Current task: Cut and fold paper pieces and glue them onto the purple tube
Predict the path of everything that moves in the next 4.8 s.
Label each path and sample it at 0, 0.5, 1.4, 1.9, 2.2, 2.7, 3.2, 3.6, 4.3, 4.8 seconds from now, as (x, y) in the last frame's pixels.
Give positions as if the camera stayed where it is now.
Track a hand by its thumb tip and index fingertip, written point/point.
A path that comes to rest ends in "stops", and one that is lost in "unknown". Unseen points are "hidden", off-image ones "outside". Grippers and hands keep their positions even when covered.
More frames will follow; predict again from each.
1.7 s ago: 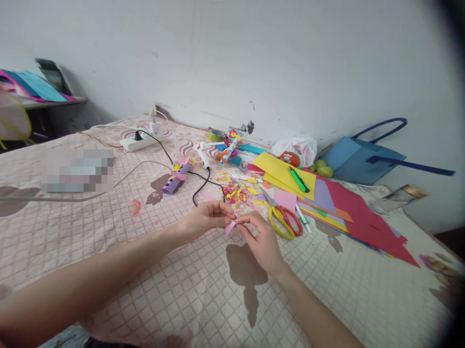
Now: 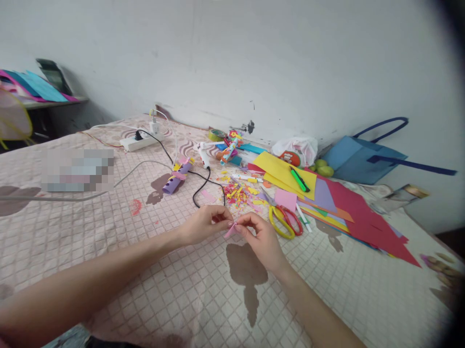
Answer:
left hand: (236, 223)/(234, 228) (235, 225)/(233, 230) (235, 228)/(230, 229) (235, 225)/(229, 230) (234, 228)/(230, 229) (235, 225)/(230, 232) (236, 224)/(230, 236) (236, 226)/(230, 235) (236, 233)/(230, 239) (238, 230)/(231, 235)
right hand: (238, 226)/(236, 226) (236, 228)/(238, 228) (237, 226)/(237, 227) (235, 228)/(233, 233) (237, 224)/(236, 234) (239, 223)/(239, 234) (239, 221)/(240, 232) (244, 216)/(239, 226) (235, 225)/(235, 230) (238, 223)/(238, 228)

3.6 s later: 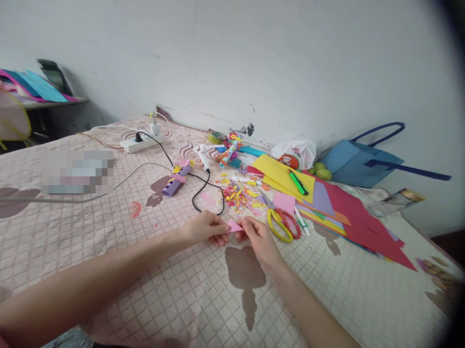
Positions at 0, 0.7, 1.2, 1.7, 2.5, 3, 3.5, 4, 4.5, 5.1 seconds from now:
left hand: (235, 230)/(228, 238) (235, 237)/(229, 242) (236, 234)/(230, 238) (231, 219)/(226, 225) (231, 224)/(230, 221) stops
right hand: (243, 220)/(237, 229) (233, 228)/(234, 233) (237, 227)/(236, 231) (232, 228)/(234, 232) (236, 226)/(237, 225) (235, 227)/(235, 227) (235, 226)/(237, 223) (232, 227)/(234, 225) (235, 225)/(235, 233) (229, 233)/(233, 223)

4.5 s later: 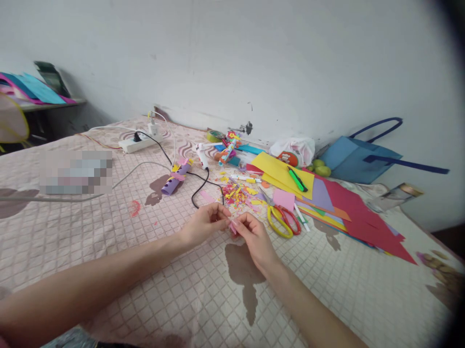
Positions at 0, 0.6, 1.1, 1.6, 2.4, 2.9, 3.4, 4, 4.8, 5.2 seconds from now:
small folded pink paper piece: (233, 226) (229, 223) (230, 218) (229, 224) (227, 220) (235, 220) (236, 211) (241, 217) (241, 214) (230, 187)
scissors with yellow and red handles: (277, 215) (277, 215) (277, 215) (277, 215) (277, 215) (277, 212) (291, 200) (270, 211) (268, 211) (247, 224)
left hand: (235, 223)/(230, 219) (232, 221)/(228, 218) (229, 214)/(227, 216) (233, 222)/(228, 225) (234, 219)/(225, 225) (242, 218)/(233, 224) (245, 211)/(235, 216) (246, 219)/(237, 224) (243, 211)/(235, 216) (229, 185)/(227, 190)
right hand: (235, 221)/(235, 229) (229, 230)/(233, 220) (238, 225)/(234, 227) (234, 222)/(234, 226) (257, 209)/(254, 216) (277, 218)/(286, 218) (281, 208)/(285, 206) (244, 219)/(246, 216) (245, 218)/(246, 214) (234, 229)/(237, 227)

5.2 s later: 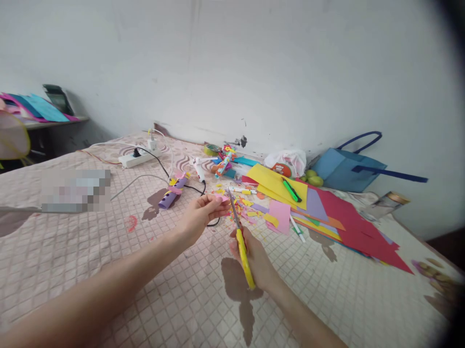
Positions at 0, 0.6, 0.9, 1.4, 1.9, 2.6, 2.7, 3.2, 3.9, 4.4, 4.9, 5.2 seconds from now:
small folded pink paper piece: (225, 200) (222, 198) (223, 199) (223, 200) (223, 200) (223, 200) (223, 200) (222, 199) (221, 199) (221, 200) (228, 213) (237, 227)
scissors with yellow and red handles: (240, 237) (235, 237) (235, 237) (234, 238) (235, 238) (235, 238) (235, 238) (235, 238) (234, 238) (235, 239) (254, 227) (262, 225)
left hand: (223, 199)/(222, 203) (223, 198)/(223, 205) (226, 201)/(227, 208) (228, 202)/(228, 208) (227, 202)/(228, 208) (227, 202)/(227, 208) (226, 202)/(227, 208) (225, 199)/(225, 205) (223, 197)/(222, 202) (224, 197)/(221, 202) (233, 212)/(229, 217) (239, 224)/(235, 229)
right hand: (230, 242)/(232, 239) (227, 242)/(229, 245) (226, 242)/(228, 246) (225, 242)/(228, 247) (226, 242)/(229, 247) (227, 244)/(230, 249) (227, 244)/(230, 249) (228, 246)/(232, 250) (226, 245)/(233, 252) (224, 244)/(232, 255) (237, 229)/(239, 237) (240, 230)/(244, 229)

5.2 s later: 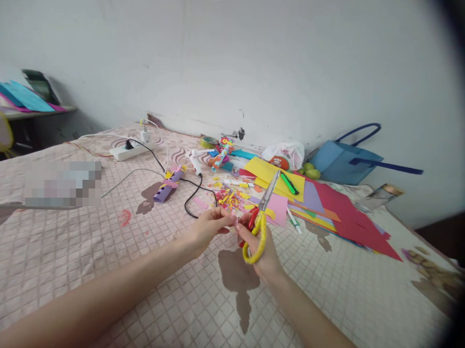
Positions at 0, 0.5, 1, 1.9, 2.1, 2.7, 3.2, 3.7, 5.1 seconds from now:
small folded pink paper piece: (234, 220) (228, 210) (224, 198) (221, 192) stops
scissors with yellow and red handles: (259, 217) (256, 218) (237, 230) (232, 231) stops
left hand: (236, 217)/(232, 222) (233, 210)/(229, 214) (227, 199)/(224, 202) (224, 192)/(224, 198) (223, 191)/(224, 198) (221, 192)/(223, 198) stops
right hand: (237, 223)/(241, 222) (244, 217)/(238, 228) (230, 228)/(228, 242) (220, 232)/(224, 241) (220, 232)/(224, 241) (221, 231)/(225, 240) (221, 234)/(228, 243) (222, 237)/(228, 246) (226, 231)/(232, 245)

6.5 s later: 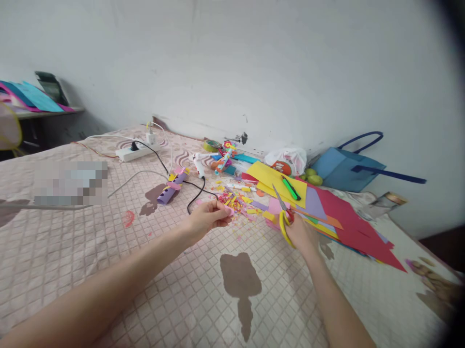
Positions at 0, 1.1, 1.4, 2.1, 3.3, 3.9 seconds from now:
small folded pink paper piece: (228, 211) (236, 231) (237, 233) (234, 227) (224, 197) (221, 197)
scissors with yellow and red handles: (285, 215) (282, 224) (282, 224) (278, 219) (243, 232) (234, 236)
left hand: (235, 211)/(227, 214) (241, 231)/(234, 230) (242, 233)/(236, 232) (241, 228)/(234, 231) (227, 199)/(223, 203) (224, 197)/(223, 203)
right hand: (278, 216)/(288, 222) (241, 229)/(239, 234) (242, 230)/(240, 236) (271, 219)/(275, 221) (234, 234)/(236, 239) (226, 242)/(230, 244)

